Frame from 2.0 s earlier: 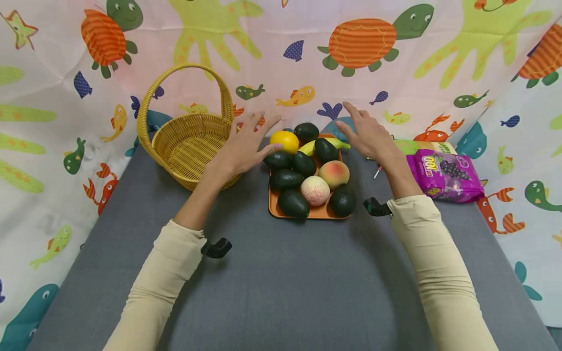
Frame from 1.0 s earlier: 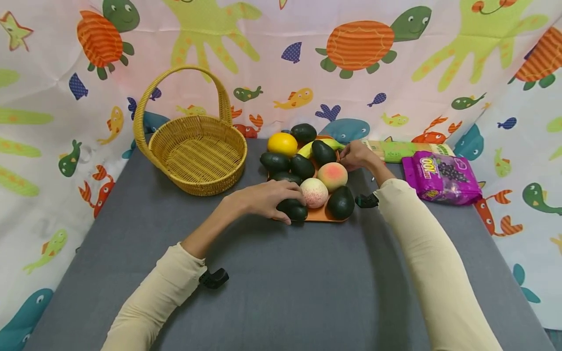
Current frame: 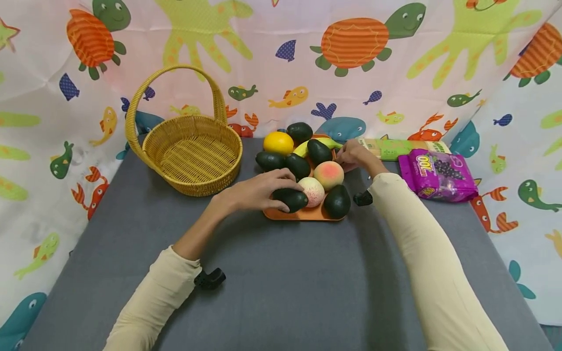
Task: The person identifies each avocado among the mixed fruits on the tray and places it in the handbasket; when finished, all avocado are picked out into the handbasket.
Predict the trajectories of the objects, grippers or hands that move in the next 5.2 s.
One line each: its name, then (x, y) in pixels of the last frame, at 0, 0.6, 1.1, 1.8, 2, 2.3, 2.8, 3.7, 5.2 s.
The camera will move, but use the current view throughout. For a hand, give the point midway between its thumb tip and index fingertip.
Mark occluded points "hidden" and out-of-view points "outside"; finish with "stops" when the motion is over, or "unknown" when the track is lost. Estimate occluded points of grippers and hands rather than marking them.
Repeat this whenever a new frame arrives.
dark green avocado: (290, 200) (276, 164) (231, 122) (161, 143) (163, 144) (168, 143) (172, 142) (177, 147) (177, 147)
left hand: (298, 202) (282, 167) (242, 122) (174, 142) (177, 147) (181, 142) (181, 136) (274, 154) (295, 187)

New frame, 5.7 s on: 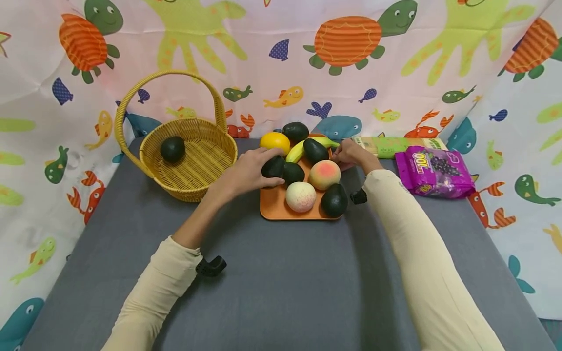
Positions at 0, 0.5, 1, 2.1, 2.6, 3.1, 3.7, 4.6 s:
dark green avocado: (272, 167) (262, 151) (218, 119) (197, 136) stops
left hand: (287, 169) (278, 151) (229, 118) (203, 137) (203, 138) (208, 134) (251, 130) (346, 200)

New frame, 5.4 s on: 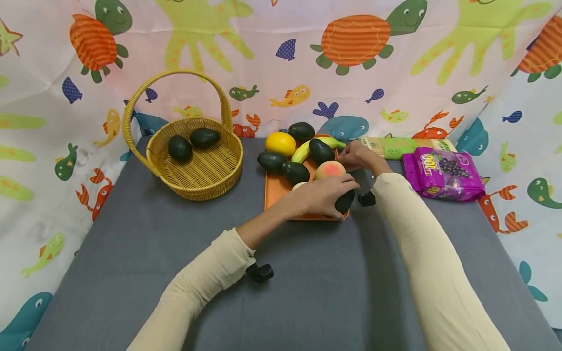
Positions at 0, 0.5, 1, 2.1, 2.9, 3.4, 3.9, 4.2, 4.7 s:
dark green avocado: (342, 198) (308, 162) (216, 142) (176, 167) (170, 164) stops
dark green avocado: (296, 173) (296, 173) (296, 173) (296, 173) (296, 173) (297, 174) (299, 172) (298, 157) (266, 139)
left hand: (354, 203) (321, 164) (229, 136) (188, 156) (271, 152) (303, 175) (307, 175) (306, 159) (276, 141)

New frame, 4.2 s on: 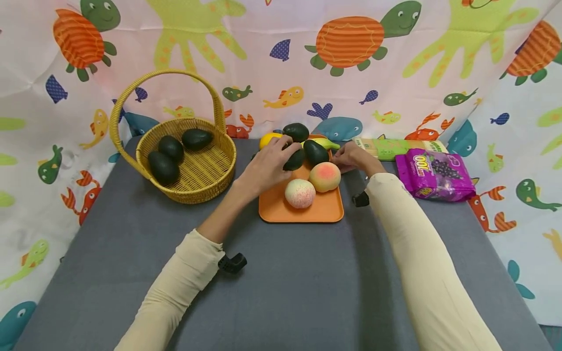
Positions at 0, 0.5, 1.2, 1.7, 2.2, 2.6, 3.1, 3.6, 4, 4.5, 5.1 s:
dark green avocado: (292, 158) (261, 140) (208, 145) (209, 147) (205, 151) stops
dark green avocado: (266, 163) (266, 163) (266, 163) (266, 163) (266, 163) (266, 163) (269, 165) (271, 168) (271, 160) (223, 142) (189, 175)
left hand: (300, 160) (270, 142) (216, 148) (217, 148) (229, 141) (261, 146) (281, 168) (283, 172) (280, 162) (234, 143) (199, 164)

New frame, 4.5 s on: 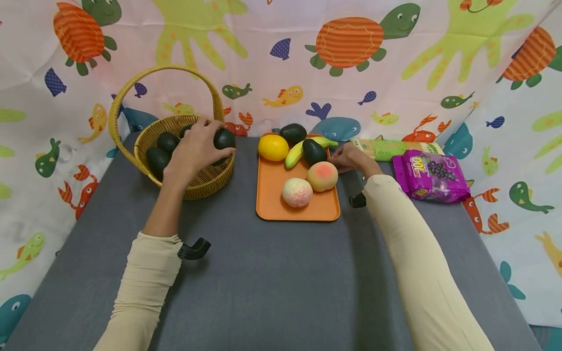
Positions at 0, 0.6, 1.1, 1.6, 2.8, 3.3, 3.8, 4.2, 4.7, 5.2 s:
dark green avocado: (222, 139) (188, 171) stops
dark green avocado: (314, 152) (314, 152) (314, 152) (314, 152) (316, 156) (315, 144) (270, 132) (218, 140) (214, 160) (216, 163)
left hand: (233, 140) (197, 161) (200, 153) (233, 142) (321, 161) (320, 147) (275, 134) (226, 142) (223, 160) (230, 151)

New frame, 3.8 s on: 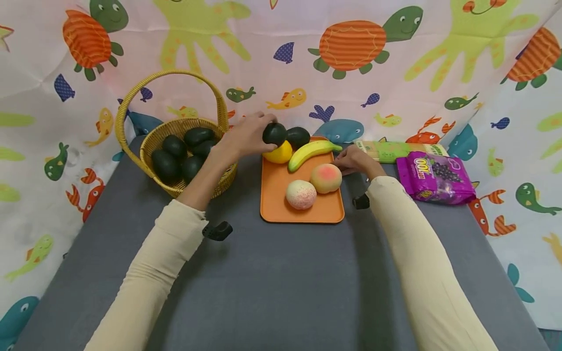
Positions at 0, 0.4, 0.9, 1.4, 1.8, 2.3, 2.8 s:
dark green avocado: (274, 135) (222, 142) (218, 163) stops
left hand: (279, 136) (230, 145) (227, 162) (234, 153) (271, 137) (304, 131) (309, 135)

